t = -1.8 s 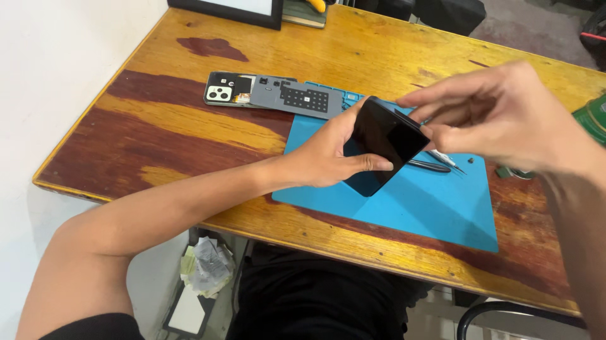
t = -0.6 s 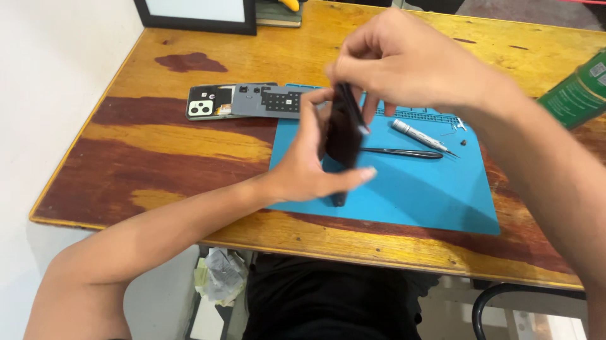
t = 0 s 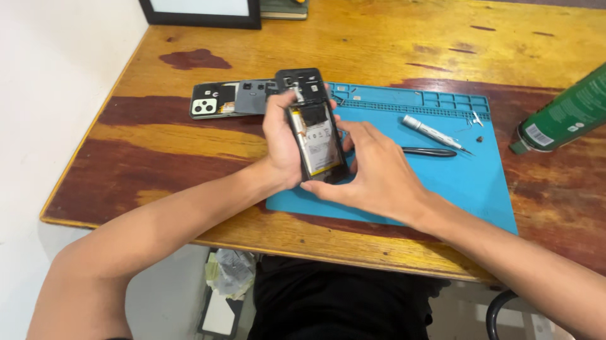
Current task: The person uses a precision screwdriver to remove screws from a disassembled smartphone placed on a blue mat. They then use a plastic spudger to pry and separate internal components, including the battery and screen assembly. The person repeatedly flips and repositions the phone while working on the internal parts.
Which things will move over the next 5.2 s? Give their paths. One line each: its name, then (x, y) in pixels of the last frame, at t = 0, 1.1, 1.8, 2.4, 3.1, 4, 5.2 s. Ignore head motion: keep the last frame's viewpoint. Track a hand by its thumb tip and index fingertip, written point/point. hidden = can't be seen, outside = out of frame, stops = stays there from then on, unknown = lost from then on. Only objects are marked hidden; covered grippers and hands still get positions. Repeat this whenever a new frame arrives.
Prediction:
black smartphone with exposed battery: (313, 127) (332, 148) (342, 165) (327, 159) (323, 177) (321, 180) (321, 183)
silver precision screwdriver: (433, 134) (433, 134) hidden hidden (413, 83) (384, 118) (377, 117)
left hand: (289, 88)/(325, 89) (304, 78)/(371, 108) (325, 93)/(389, 134) (321, 84)/(369, 148) (347, 114)/(367, 169) (335, 104)/(357, 169) (333, 105)/(355, 172)
right hand: (312, 192)/(338, 123) (388, 107)/(377, 79) (387, 113)/(386, 112) (402, 154)/(404, 136) (413, 99)/(416, 54) (374, 126)/(413, 102) (377, 134)/(408, 110)

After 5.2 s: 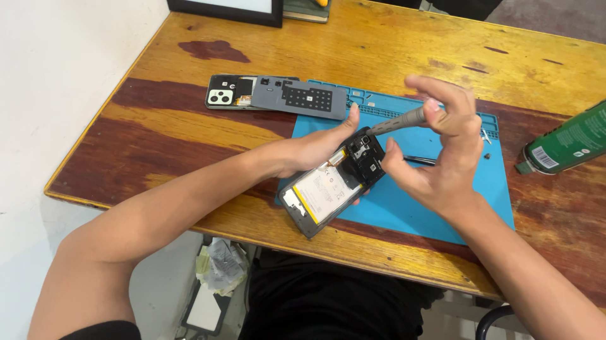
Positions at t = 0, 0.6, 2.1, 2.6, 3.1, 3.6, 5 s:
black smartphone with exposed battery: (333, 181) (335, 179) (335, 177) (338, 179) (337, 179) (351, 159) (359, 153)
silver precision screwdriver: (401, 121) (405, 108) (408, 115) (423, 108) (417, 110) (458, 97) (410, 141)
left hand: (354, 106)/(368, 174) (352, 105)/(368, 171) (349, 92)/(376, 166) (349, 93)/(377, 170) (351, 96)/(375, 169) (356, 93)/(390, 140) (353, 100)/(365, 107)
right hand: (396, 138)/(433, 116) (401, 118)/(435, 96) (392, 125)/(447, 105) (401, 115)/(456, 79) (397, 130)/(455, 90) (438, 100)/(486, 58) (369, 152)/(382, 112)

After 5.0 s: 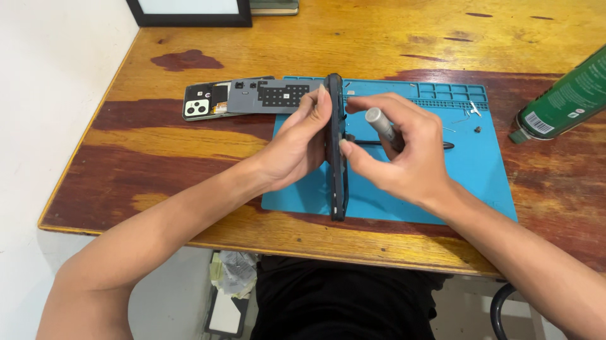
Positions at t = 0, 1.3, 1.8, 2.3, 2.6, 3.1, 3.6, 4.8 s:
black smartphone with exposed battery: (337, 147) (345, 152) (352, 156) (343, 156) (333, 161) stops
silver precision screwdriver: (385, 129) (393, 140) (424, 141) (405, 143) (391, 158) (384, 183) (371, 189) (410, 120)
left hand: (322, 94)/(340, 98) (332, 115)/(332, 100) (353, 143)/(341, 105) (336, 123)/(333, 109) (308, 120)/(338, 106) (312, 135)/(348, 103) (315, 144)/(348, 100) (312, 103)/(363, 117)
right hand: (346, 146)/(353, 103) (366, 156)/(371, 67) (386, 134)/(369, 90) (361, 140)/(354, 89) (343, 145)/(340, 124) (342, 156)/(344, 141) (339, 150)/(348, 136) (367, 111)/(370, 109)

